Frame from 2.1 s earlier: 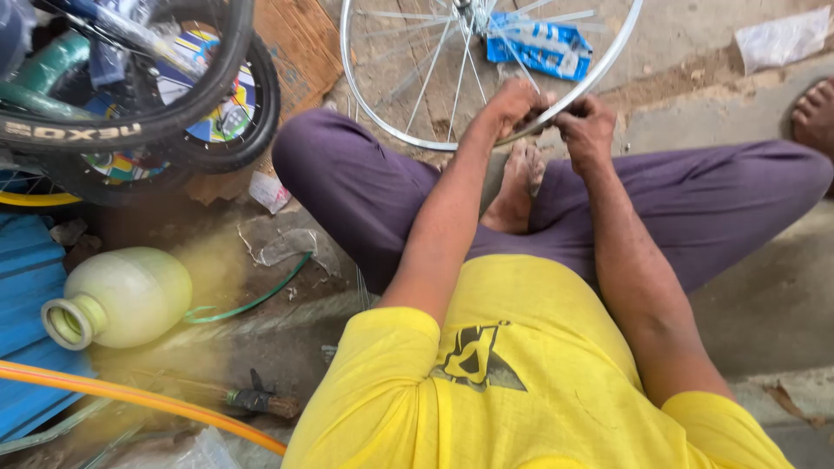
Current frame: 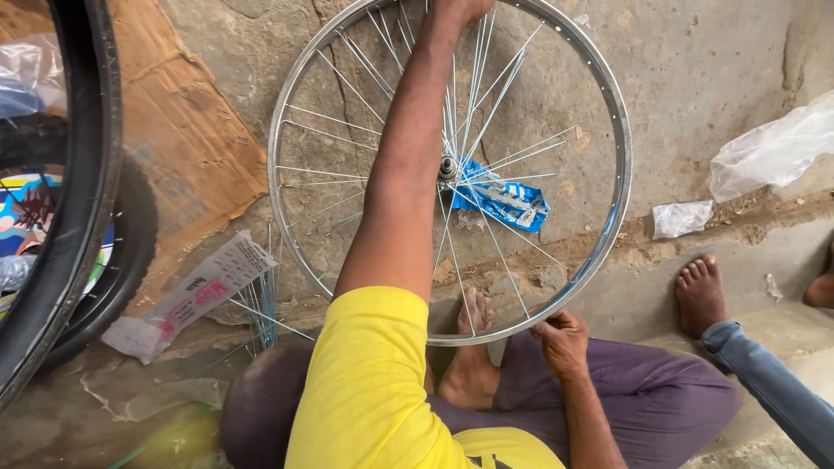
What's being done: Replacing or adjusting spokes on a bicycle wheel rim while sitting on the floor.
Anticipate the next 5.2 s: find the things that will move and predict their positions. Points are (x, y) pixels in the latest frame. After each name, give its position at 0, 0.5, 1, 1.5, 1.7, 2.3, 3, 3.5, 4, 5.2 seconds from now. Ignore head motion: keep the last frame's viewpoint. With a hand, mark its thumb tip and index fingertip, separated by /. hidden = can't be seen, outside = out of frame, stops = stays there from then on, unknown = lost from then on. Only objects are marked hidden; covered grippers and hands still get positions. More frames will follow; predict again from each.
silver spoked bicycle wheel: (448, 167) (448, 167) (424, 173) (454, 171) (461, 130) (474, 134) (461, 134) (465, 130) (463, 125) (460, 124)
right hand: (534, 320)/(537, 312) (537, 324)/(539, 314) (512, 312)/(513, 307) (497, 289)/(505, 288) (504, 278)/(509, 271) (531, 272)/(534, 266) (522, 268)/(523, 262) (518, 265)/(522, 260) (512, 261)/(516, 255) (567, 244)/(569, 231)

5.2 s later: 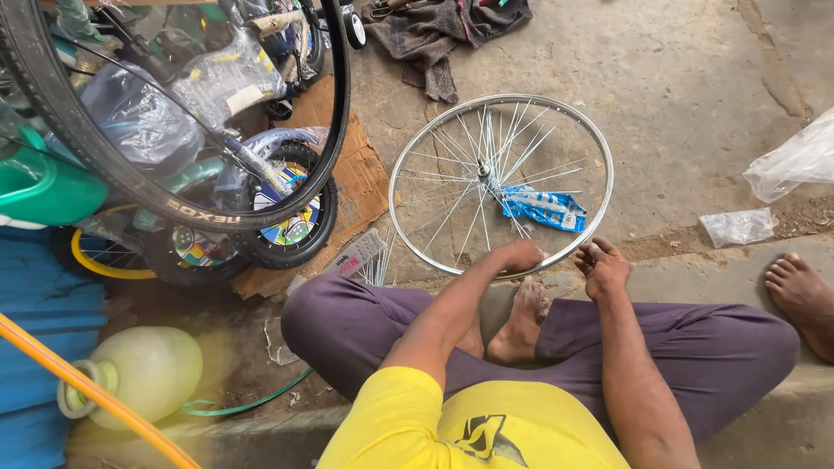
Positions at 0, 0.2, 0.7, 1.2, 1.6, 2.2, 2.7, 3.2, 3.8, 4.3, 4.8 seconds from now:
left hand: (538, 262)/(538, 262) (529, 267)/(526, 271) (537, 245)/(534, 253) (535, 255)/(537, 258) (548, 243)/(547, 250) (548, 244)/(547, 252) (543, 248)/(543, 256) (548, 245)/(544, 245) (549, 247)/(545, 248) (554, 252)/(542, 254) (561, 255)/(558, 253)
right hand: (593, 246)/(595, 239) (589, 245)/(590, 242) (571, 254)/(572, 252) (586, 246)/(591, 247) (583, 259)/(583, 254) (554, 263)/(556, 260) (553, 264)/(556, 262) (551, 258)/(557, 260) (551, 261)/(559, 259) (552, 260)/(556, 257) (556, 257)/(561, 255)

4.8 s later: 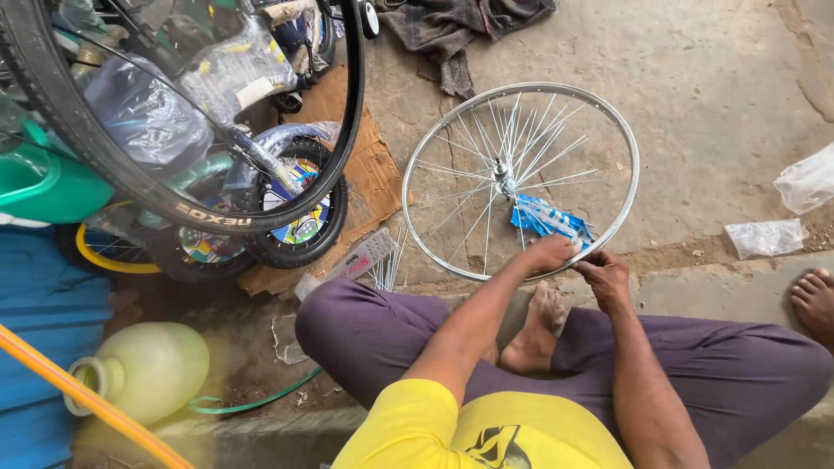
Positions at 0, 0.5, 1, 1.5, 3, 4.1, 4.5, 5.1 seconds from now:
silver spoked bicycle wheel: (516, 180) (516, 175) (515, 180) (517, 179) (514, 178) (517, 204) (530, 197) (524, 200)
left hand: (577, 258)/(574, 256) (576, 255)/(574, 258) (576, 252)/(574, 254) (578, 249)/(571, 253) (548, 273)/(543, 275) (518, 286)/(519, 285) (561, 197)/(558, 195) (539, 204)/(527, 203)
right hand: (573, 261)/(578, 259) (575, 259)/(579, 257) (573, 261)/(577, 255) (573, 261)/(578, 257) (563, 284)/(563, 280) (619, 259)/(622, 259) (614, 256)/(620, 258) (615, 264)/(623, 266)

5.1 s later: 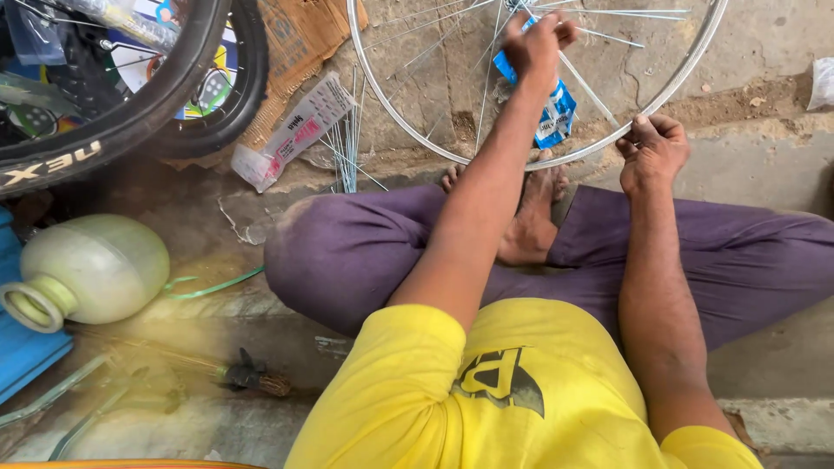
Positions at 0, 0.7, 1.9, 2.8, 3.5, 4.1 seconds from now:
silver spoked bicycle wheel: (528, 13) (530, 10) (521, 37) (524, 21) outside outside
left hand: (550, 20)/(531, 13) (560, 8)/outside (535, 147)/(530, 157) (604, 103)/(600, 106) (609, 103)/(602, 100) (612, 103)/(605, 102)
right hand: (640, 119)/(650, 122) (636, 126)/(647, 128) (646, 114)/(653, 112) (612, 136)/(620, 133) stops

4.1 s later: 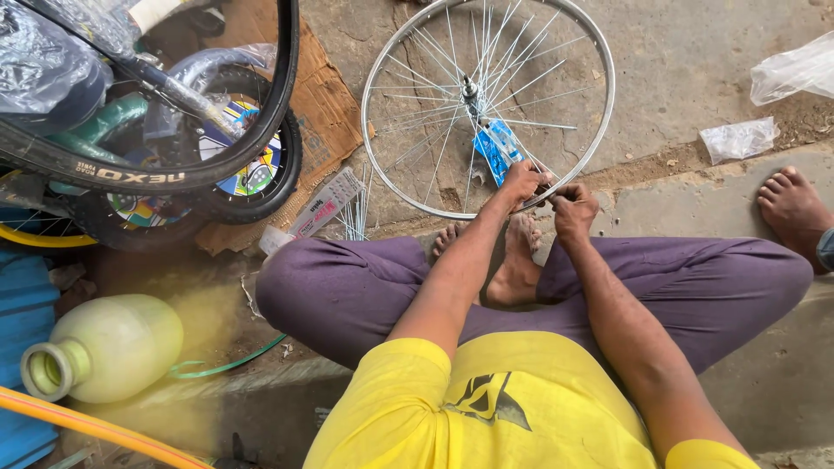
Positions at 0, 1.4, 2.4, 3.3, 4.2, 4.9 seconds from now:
left hand: (552, 173)/(548, 174) (551, 172)/(545, 173) (544, 177)/(537, 172) (536, 197)/(536, 199) (554, 187)/(554, 188) (557, 185)/(554, 188)

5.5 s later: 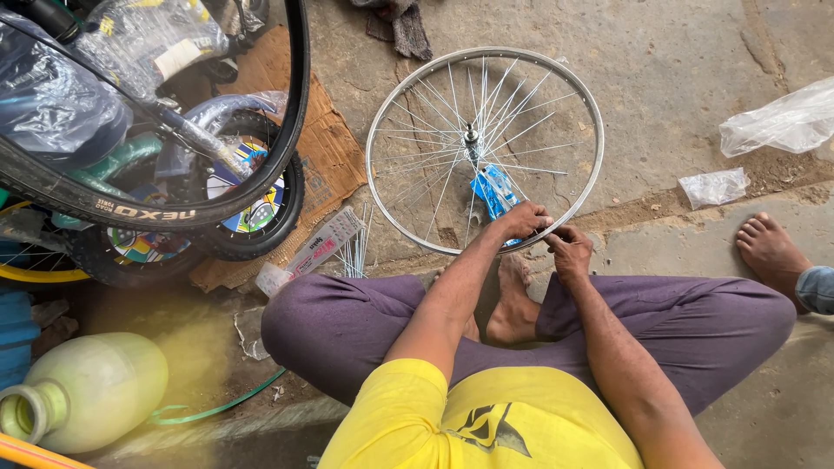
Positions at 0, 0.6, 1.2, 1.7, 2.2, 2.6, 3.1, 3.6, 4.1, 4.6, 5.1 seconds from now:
left hand: (552, 220)/(549, 224) (550, 222)/(549, 224) (550, 224)/(548, 225) (544, 233)/(542, 232) (542, 235)/(540, 235) (546, 231)/(545, 231) (549, 225)/(538, 228) (544, 232)/(540, 232) (544, 227)/(534, 230) (534, 231)/(528, 234) (524, 229)/(523, 231)
right hand: (545, 232)/(548, 229) (550, 231)/(551, 228) (547, 231)/(549, 229) (552, 237)/(552, 235) (550, 234)/(550, 234) (549, 236)/(551, 233) (548, 235)/(548, 235) (547, 236)/(546, 234) (545, 238)/(544, 236) (581, 223)/(577, 221) (587, 211)/(591, 208)

